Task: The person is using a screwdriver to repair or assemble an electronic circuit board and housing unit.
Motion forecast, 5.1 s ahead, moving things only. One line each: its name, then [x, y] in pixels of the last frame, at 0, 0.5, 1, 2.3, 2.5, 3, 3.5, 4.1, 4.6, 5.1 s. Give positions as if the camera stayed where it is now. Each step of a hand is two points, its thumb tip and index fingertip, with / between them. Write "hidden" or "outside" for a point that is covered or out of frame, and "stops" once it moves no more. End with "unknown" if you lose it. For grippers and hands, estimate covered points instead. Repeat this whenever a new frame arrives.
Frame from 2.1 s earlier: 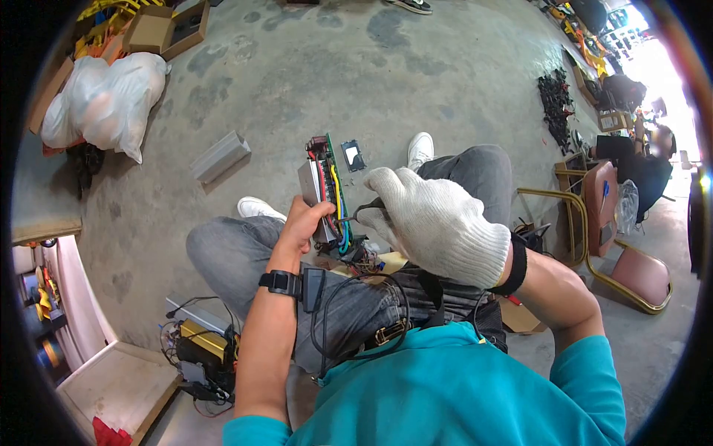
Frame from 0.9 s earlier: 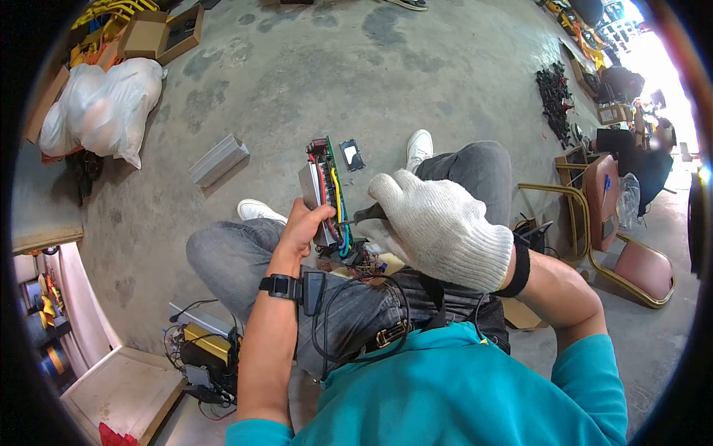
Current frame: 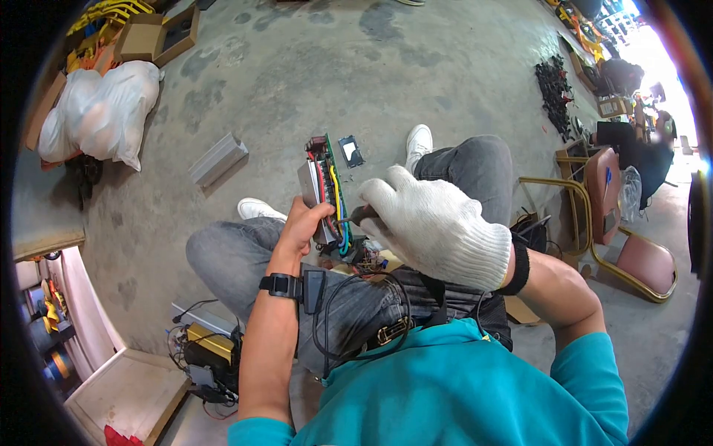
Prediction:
green circuit board with heat sink and wires: [326, 195] [328, 196] [328, 197] [330, 198] [327, 195] [300, 199] [288, 194] [288, 107] [280, 103] [266, 100]
black and red screwdriver: [359, 216] [360, 217] [355, 220] [363, 222] [362, 226] [443, 154] [465, 140] [375, 155] [351, 164] [357, 162]
left hand: [327, 204]/[328, 203] [329, 206]/[330, 203] [329, 206]/[333, 203] [331, 206]/[322, 201] [330, 204]/[324, 200] [305, 209]/[306, 208] [289, 205]/[294, 200] [287, 115]/[282, 116] [278, 109]/[271, 108] [265, 103]/[259, 107]
right hand: [389, 232]/[384, 204] [382, 228]/[376, 204] [381, 231]/[367, 210] [382, 237]/[381, 211] [380, 245]/[379, 217] [481, 153]/[467, 161] [473, 150]/[461, 154] [375, 157]/[377, 169] [348, 167]/[352, 181] [355, 166]/[357, 179]

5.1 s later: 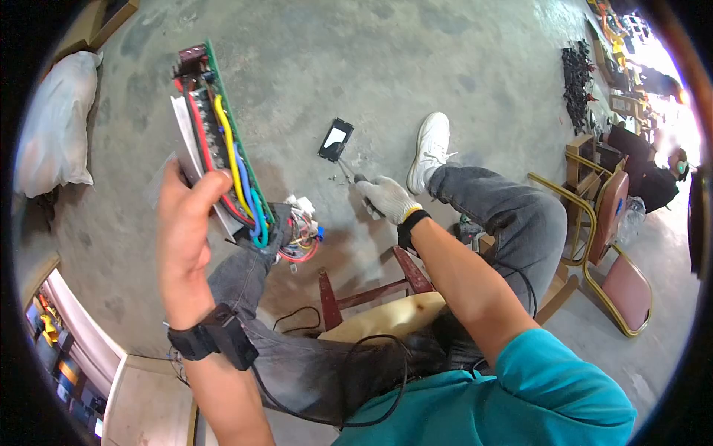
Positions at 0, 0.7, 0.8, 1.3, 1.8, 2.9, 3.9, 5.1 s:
green circuit board with heat sink and wires: [219, 147] [199, 147] [199, 146] [189, 149] [196, 149] [190, 148] [199, 168] [215, 197]
black and red screwdriver: [360, 180] [384, 216] [382, 216] [384, 211] [384, 209] [383, 210] [382, 211] [389, 203]
left hand: [219, 168]/[211, 156] [194, 165]/[199, 150] [192, 167]/[199, 150] [186, 171]/[193, 150] [194, 170]/[202, 151] [190, 168]/[199, 150] [176, 172]/[192, 161] [207, 194]/[197, 178]
right hand: [357, 187]/[360, 202] [385, 218]/[388, 217] [380, 221]/[384, 220] [383, 214]/[386, 215] [383, 214]/[386, 215] [385, 213]/[387, 214] [382, 209]/[388, 212] [388, 205]/[394, 209]

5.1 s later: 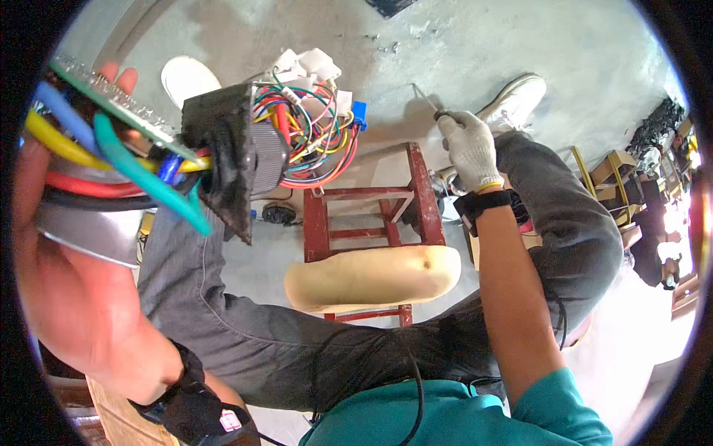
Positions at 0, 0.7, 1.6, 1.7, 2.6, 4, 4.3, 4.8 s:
green circuit board with heat sink and wires: [111, 156] [123, 229] [226, 237] [230, 238] [144, 261] [179, 247] [180, 251] [166, 284]
black and red screwdriver: [440, 115] [433, 118] [436, 116] [435, 117] hidden [369, 214] [362, 213] [366, 217]
left hand: [92, 155]/[57, 133] [83, 234]/[36, 200] [220, 277]/[129, 231] [224, 272]/[133, 226] [164, 307]/[87, 309] [176, 277]/[125, 268] [176, 277]/[128, 267] [164, 320]/[117, 314]
right hand: [439, 121]/[441, 123] [434, 124]/[438, 123] [439, 122]/[441, 122] [439, 123]/[441, 121] [372, 227]/[374, 223] [380, 226]/[379, 220] [371, 230]/[369, 226] [380, 226]/[372, 219]

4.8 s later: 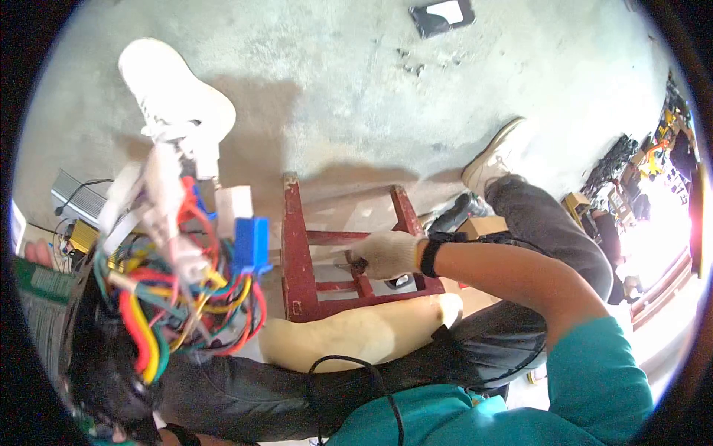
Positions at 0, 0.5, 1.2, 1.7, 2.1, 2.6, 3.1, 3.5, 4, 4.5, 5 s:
black and red screwdriver: [350, 260] [532, 236] hidden [674, 205] [686, 265] hidden [682, 277] hidden [687, 269] hidden hidden
right hand: [367, 270]/[355, 263] [570, 262]/[554, 229] unknown

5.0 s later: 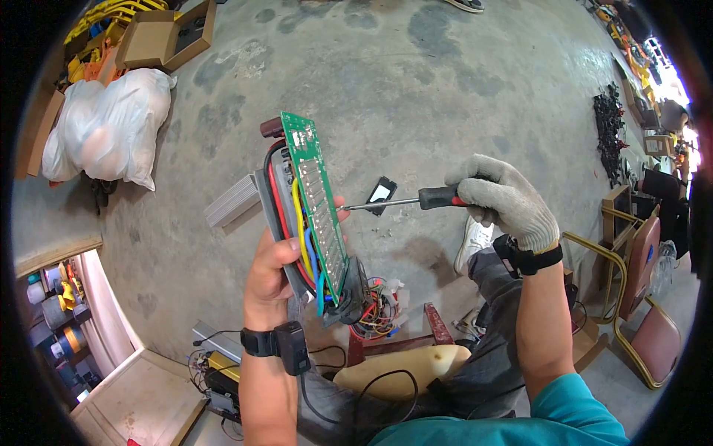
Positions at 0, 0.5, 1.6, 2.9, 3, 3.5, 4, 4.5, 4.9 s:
green circuit board with heat sink and wires: [306, 212] [308, 211] [307, 209] [307, 207] [308, 207] [313, 195] [299, 202] [302, 205] [311, 201]
black and red screwdriver: [424, 198] [424, 197] [415, 197] [411, 192] [412, 191] [452, 173] [411, 272] [303, 340] [297, 336]
left hand: [296, 243]/[320, 188] [297, 241]/[321, 188] [302, 234]/[320, 189] [301, 227]/[314, 188] [300, 228]/[313, 189] [311, 213]/[307, 195] [304, 214]/[309, 209] [307, 224]/[311, 215] [310, 215]/[308, 198]
right hand: [463, 187]/[451, 189] [462, 187]/[449, 187] [453, 188]/[442, 187] [445, 188]/[437, 180] [447, 186]/[438, 179] [490, 172]/[481, 162] [489, 304]/[491, 249] [371, 381]/[327, 359] [367, 381]/[304, 370]

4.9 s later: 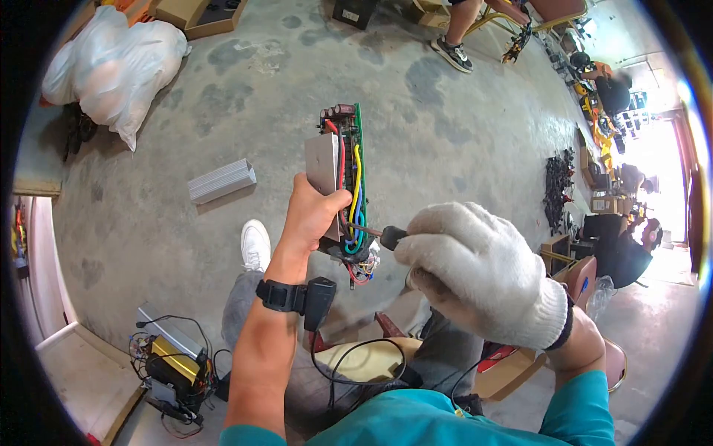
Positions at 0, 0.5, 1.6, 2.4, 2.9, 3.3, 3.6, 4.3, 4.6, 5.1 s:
green circuit board with heat sink and wires: [341, 182] [340, 180] [345, 182] [335, 177] [325, 180] [315, 183] [308, 186] [312, 195] [314, 195] [318, 198]
black and red screwdriver: [390, 237] [391, 242] [383, 240] [385, 245] [359, 277] [339, 302] [319, 319] [336, 317] [351, 309] [360, 312]
left hand: [341, 190]/[336, 180] [346, 192]/[337, 179] [347, 196]/[341, 177] [337, 190]/[327, 175] [328, 189]/[322, 178] [315, 191]/[309, 183] [311, 194]/[310, 187] [317, 209]/[314, 198] [317, 208]/[312, 193] [321, 212]/[317, 197]
right hand: [427, 276]/[405, 252] [438, 290]/[405, 269] [422, 296]/[404, 269] [426, 277]/[411, 228] [385, 316]/[381, 269] [375, 328]/[370, 276] [359, 351]/[353, 296] [372, 350]/[352, 319] [395, 336]/[389, 310] [389, 346]/[374, 325]

